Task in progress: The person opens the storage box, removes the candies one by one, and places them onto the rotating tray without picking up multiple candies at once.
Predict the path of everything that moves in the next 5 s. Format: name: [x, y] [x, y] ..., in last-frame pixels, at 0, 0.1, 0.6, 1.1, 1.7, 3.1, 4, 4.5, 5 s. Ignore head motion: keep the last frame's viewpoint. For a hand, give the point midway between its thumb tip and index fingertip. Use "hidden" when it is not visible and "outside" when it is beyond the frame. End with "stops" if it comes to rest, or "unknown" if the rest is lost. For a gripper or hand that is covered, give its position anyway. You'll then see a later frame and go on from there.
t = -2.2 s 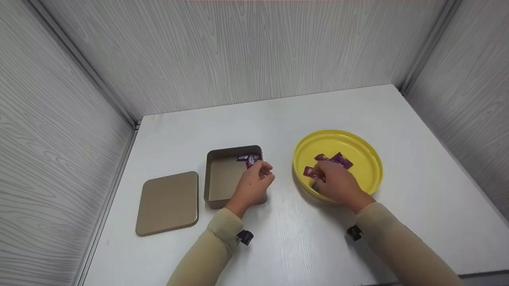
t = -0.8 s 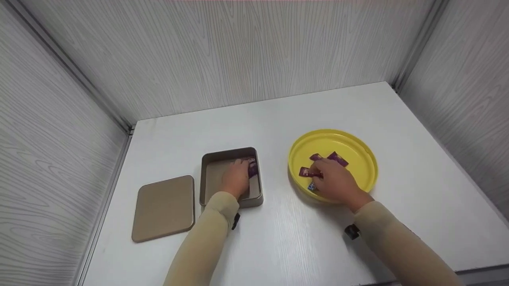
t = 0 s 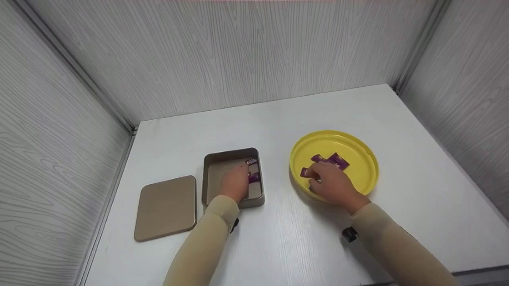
small blue wrapped candy: hidden hidden [239, 166] hidden hidden [230, 172] stops
left hand: [243, 167] [242, 168] [237, 167] [238, 171] [241, 172] [280, 177] [251, 171] [250, 176] [249, 172]
right hand: [306, 174] [306, 175] [304, 176] [303, 176] [294, 179] [299, 176] [314, 177] [312, 177] [308, 177]

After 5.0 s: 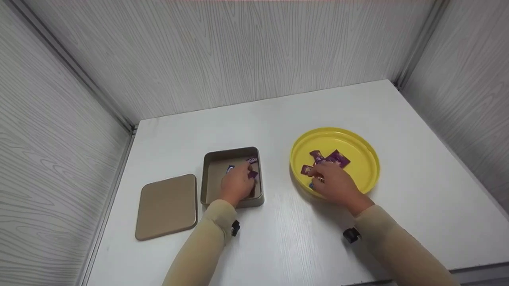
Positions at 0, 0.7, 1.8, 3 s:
large purple candy packet: [252, 175] [267, 170] [290, 182] [319, 176]
left hand: [249, 170] [266, 164] [287, 175] [248, 159]
right hand: [309, 174] [286, 174] [290, 179] [319, 169]

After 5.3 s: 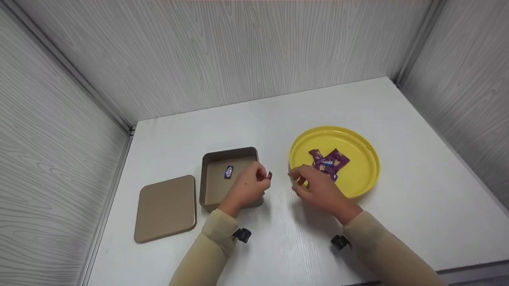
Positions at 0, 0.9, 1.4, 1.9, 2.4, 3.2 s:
small purple wrapped candy: [269, 176] [291, 175] [302, 175] hidden hidden [347, 177]
left hand: [263, 175] [285, 174] [285, 172] [266, 169] [252, 167] [230, 168]
right hand: [288, 177] [282, 179] [299, 172] [333, 166] [332, 166] [301, 168]

